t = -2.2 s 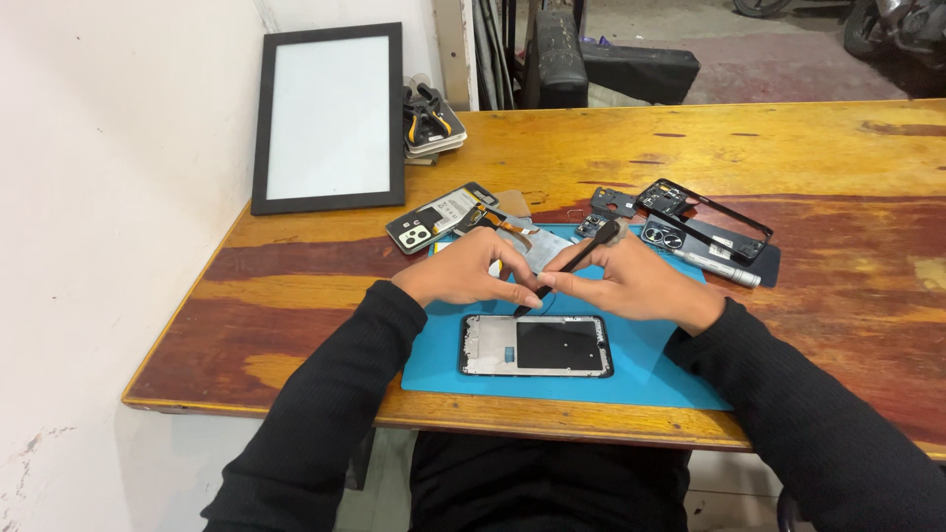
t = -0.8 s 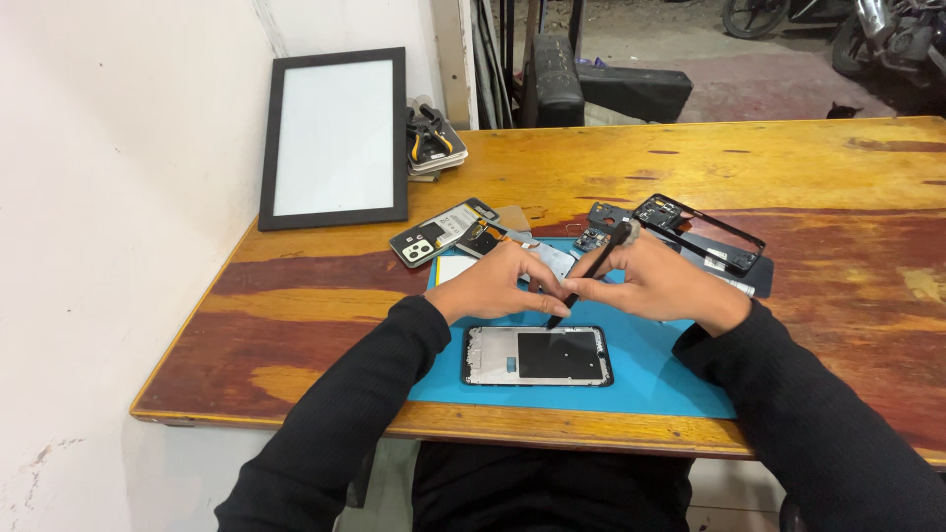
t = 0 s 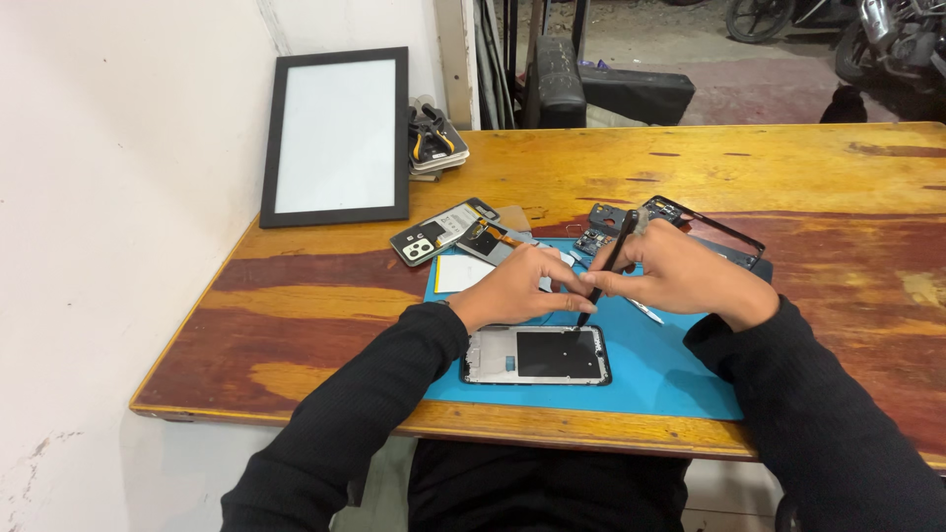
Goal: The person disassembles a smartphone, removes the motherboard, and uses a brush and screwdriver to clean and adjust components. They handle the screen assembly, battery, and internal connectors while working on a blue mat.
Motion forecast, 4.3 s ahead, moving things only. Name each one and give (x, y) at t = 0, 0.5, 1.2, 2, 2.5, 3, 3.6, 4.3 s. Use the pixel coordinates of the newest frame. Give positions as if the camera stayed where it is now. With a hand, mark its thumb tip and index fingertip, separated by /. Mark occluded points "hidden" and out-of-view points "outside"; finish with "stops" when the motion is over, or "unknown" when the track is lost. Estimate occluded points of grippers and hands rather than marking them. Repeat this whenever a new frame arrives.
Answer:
black cleaning brush: (606, 270) (620, 265) (618, 267) (632, 274) (628, 280) (654, 226) (663, 289) hidden
silver and black phone midframe: (535, 355) (535, 355) (535, 355) (535, 355) (535, 355) (535, 355) (500, 303) (511, 261)
left hand: (586, 314)/(592, 304) (593, 313)/(600, 302) (596, 321)/(595, 309) (600, 355)/(604, 338) (605, 355)/(611, 340) (537, 355)/(547, 302) (530, 303)/(555, 250) (493, 209)/(538, 227)
right hand: (592, 284)/(597, 283) (597, 286)/(596, 285) (593, 292)/(605, 290) (599, 313)/(595, 318) (598, 318)/(610, 322) (608, 243)/(628, 268) (613, 264)/(662, 278) (535, 278)/(532, 260)

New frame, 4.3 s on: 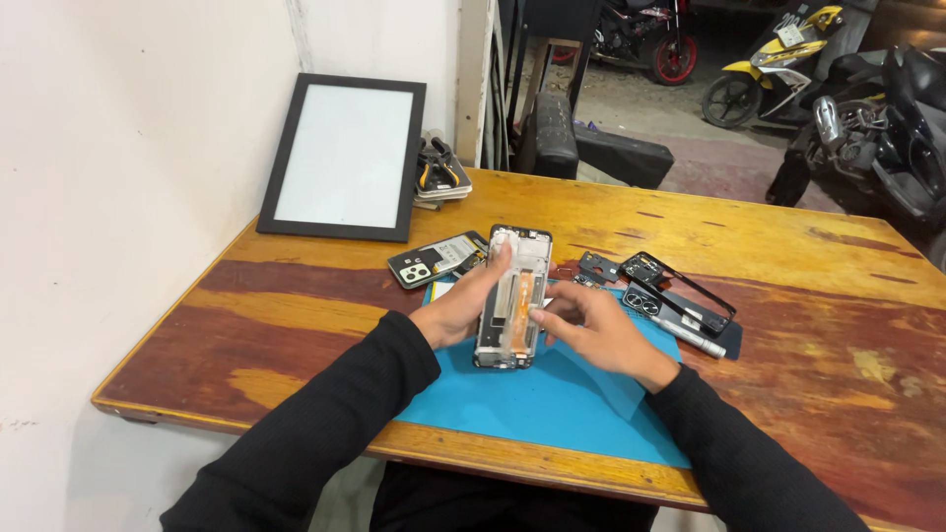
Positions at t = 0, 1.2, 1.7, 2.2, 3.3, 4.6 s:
silver and black phone midframe: (513, 297) (542, 393) (541, 392) (502, 266) (482, 264) (519, 278)
phone screen panel with orange flex cable: (527, 284) (527, 284) (527, 284) (527, 284) (537, 301) (571, 313)
blue phone motherboard: (590, 282) (597, 284) (626, 283) (590, 337) (579, 366) (579, 366)
left hand: (504, 246)/(542, 267) (585, 391)/(606, 351) (557, 424)/(591, 345) (481, 233)/(522, 247) (486, 233)/(467, 229) (511, 262)/(525, 218)
right hand: (536, 317)/(533, 298) (589, 297)/(601, 274) (618, 280)/(621, 259) (582, 330)/(568, 317) (521, 333)/(546, 287) (561, 305)/(562, 239)

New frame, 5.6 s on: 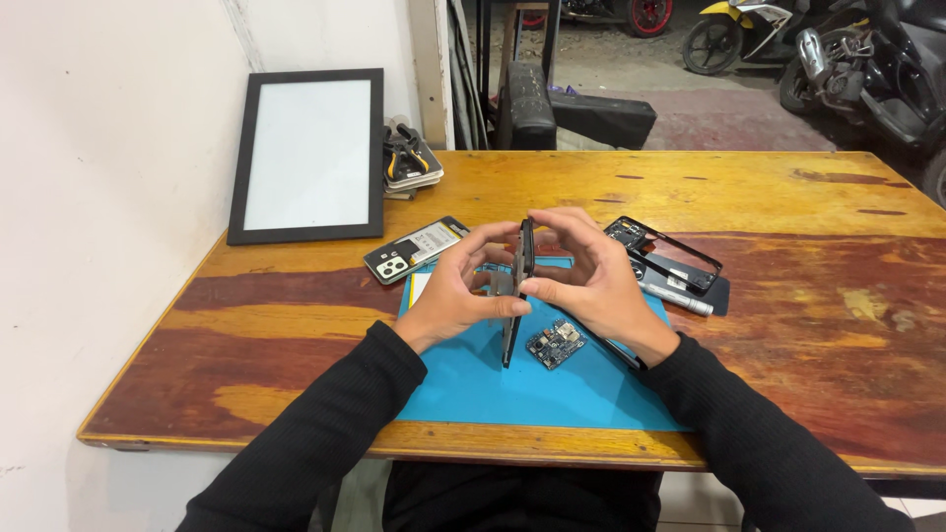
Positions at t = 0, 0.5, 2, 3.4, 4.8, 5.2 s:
phone screen panel with orange flex cable: (522, 293) (520, 294) hidden (511, 277) (500, 291) (487, 283)
left hand: (526, 313)/(520, 228) (525, 314)/(520, 232) (501, 258)/(512, 261) (505, 275)/(538, 270) (524, 285)/(542, 290) (509, 266)/(532, 270)
right hand: (526, 287)/(526, 216) (523, 290)/(523, 218) (564, 237)/(551, 241) (528, 266)/(534, 231) (534, 258)/(541, 281) (532, 258)/(532, 257)

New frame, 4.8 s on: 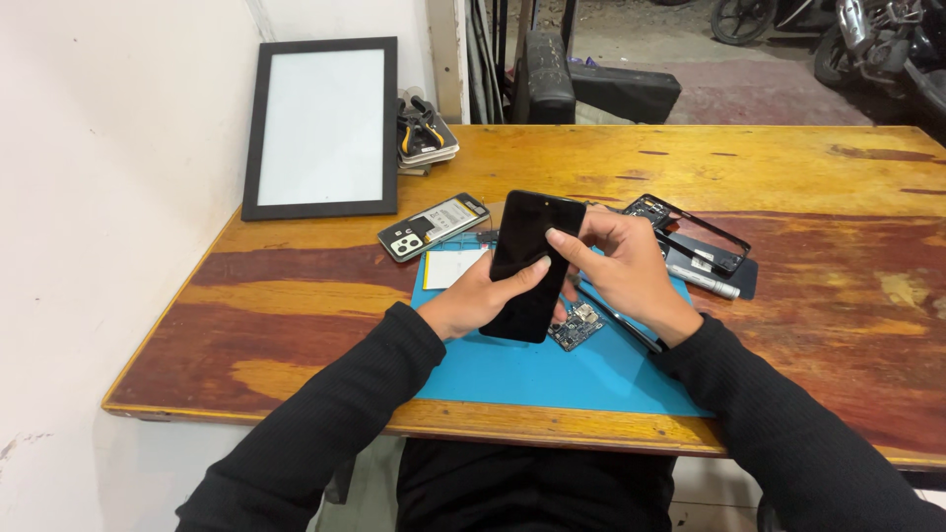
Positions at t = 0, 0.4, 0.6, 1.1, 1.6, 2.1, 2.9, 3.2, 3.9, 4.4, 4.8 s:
silver and black phone midframe: (532, 267) (524, 259) (474, 208) (471, 207) (468, 208) (515, 284) (497, 341) (505, 338) (516, 332) stops
phone screen panel with orange flex cable: (532, 267) (523, 259) (473, 208) (471, 208) (468, 208) hidden hidden hidden hidden hidden hidden
blue phone motherboard: (575, 327) (575, 327) (575, 327) (575, 327) (575, 327) (575, 327) (577, 316) (583, 309) (572, 273) (567, 268) (556, 277)
left hand: (544, 266)/(562, 271) (530, 246)/(552, 250) (470, 184)/(506, 187) (458, 180)/(497, 181) (436, 180)/(499, 183) (528, 319)/(521, 265) (520, 380)/(509, 310) (530, 374)/(518, 306) (542, 392)/(534, 297) (539, 344)/(537, 269) (560, 280)/(550, 266)
right hand: (556, 238)/(562, 261) (554, 238)/(553, 237) (531, 265)/(534, 260) (515, 268)/(522, 291) (500, 290)/(506, 291) (571, 251)/(574, 255) (582, 348)/(550, 297) (586, 339)/(577, 304) (576, 284)/(589, 272) (595, 280)/(566, 249) (571, 286)/(564, 271)

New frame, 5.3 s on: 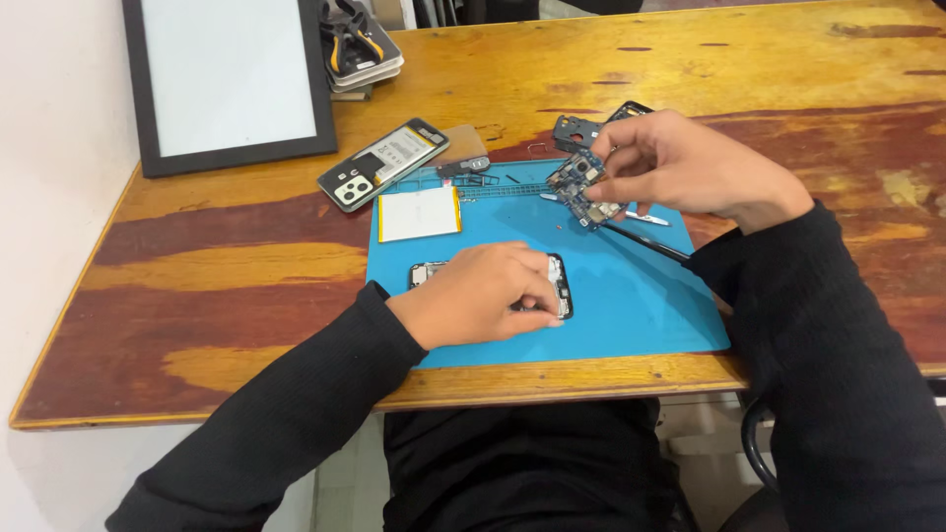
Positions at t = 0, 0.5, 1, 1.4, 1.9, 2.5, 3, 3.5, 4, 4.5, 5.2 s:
blue phone motherboard: (587, 189) (558, 218) (561, 215) (543, 219) (533, 243) (528, 257) (518, 249) (509, 259) (511, 260) (511, 255) (505, 251)
left hand: (555, 327)/(549, 318) (560, 328)/(562, 306) (567, 299)/(555, 292) (522, 297)/(533, 279) (534, 293)/(536, 286) (528, 301)/(530, 293) (525, 301)/(509, 280) (527, 304)/(469, 243) (528, 307)/(479, 253) (529, 304)/(482, 253) (527, 301)/(477, 247)
right hand: (596, 194)/(594, 185) (559, 217)/(564, 214) (564, 211)/(566, 208) (548, 219)/(554, 221) (533, 233)/(536, 242) (529, 244)/(527, 251) (528, 244)/(531, 240) (522, 256)/(505, 248) (523, 257)/(506, 255) (527, 267)/(504, 210) (544, 292)/(507, 257)

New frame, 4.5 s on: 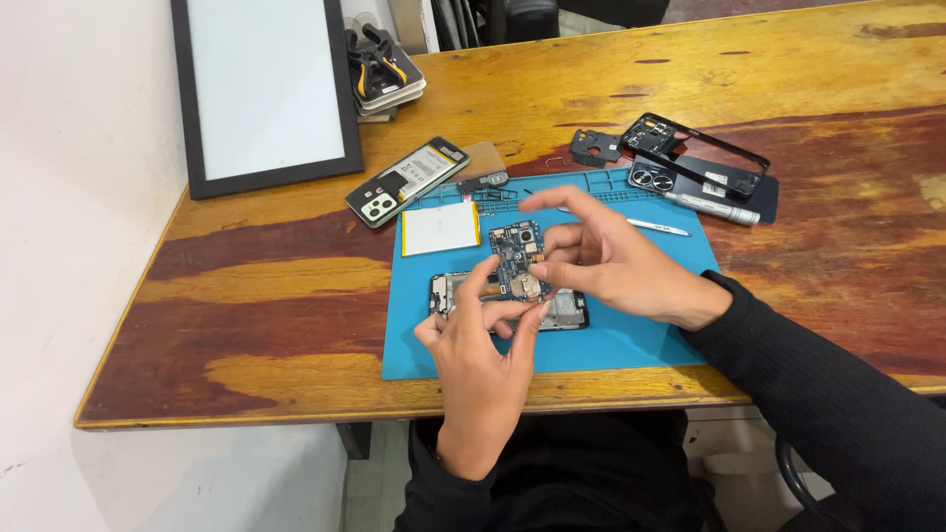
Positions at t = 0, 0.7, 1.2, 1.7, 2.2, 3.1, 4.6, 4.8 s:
blue phone motherboard: (520, 262) (516, 258) (515, 258) (517, 258) (516, 256) (492, 293) (460, 315) (462, 317)
left hand: (543, 309)/(497, 261) (541, 306)/(491, 254) (541, 305)/(491, 254) (540, 307)/(492, 256) (535, 305)/(490, 253) (503, 298)/(496, 282) (480, 310)/(469, 281) (479, 307)/(477, 285)
right hand: (540, 273)/(517, 219) (558, 297)/(521, 264) (559, 293)/(524, 261) (561, 292)/(524, 260) (556, 296)/(525, 264) (545, 272)/(553, 250) (501, 304)/(498, 285) (501, 305)/(498, 290)

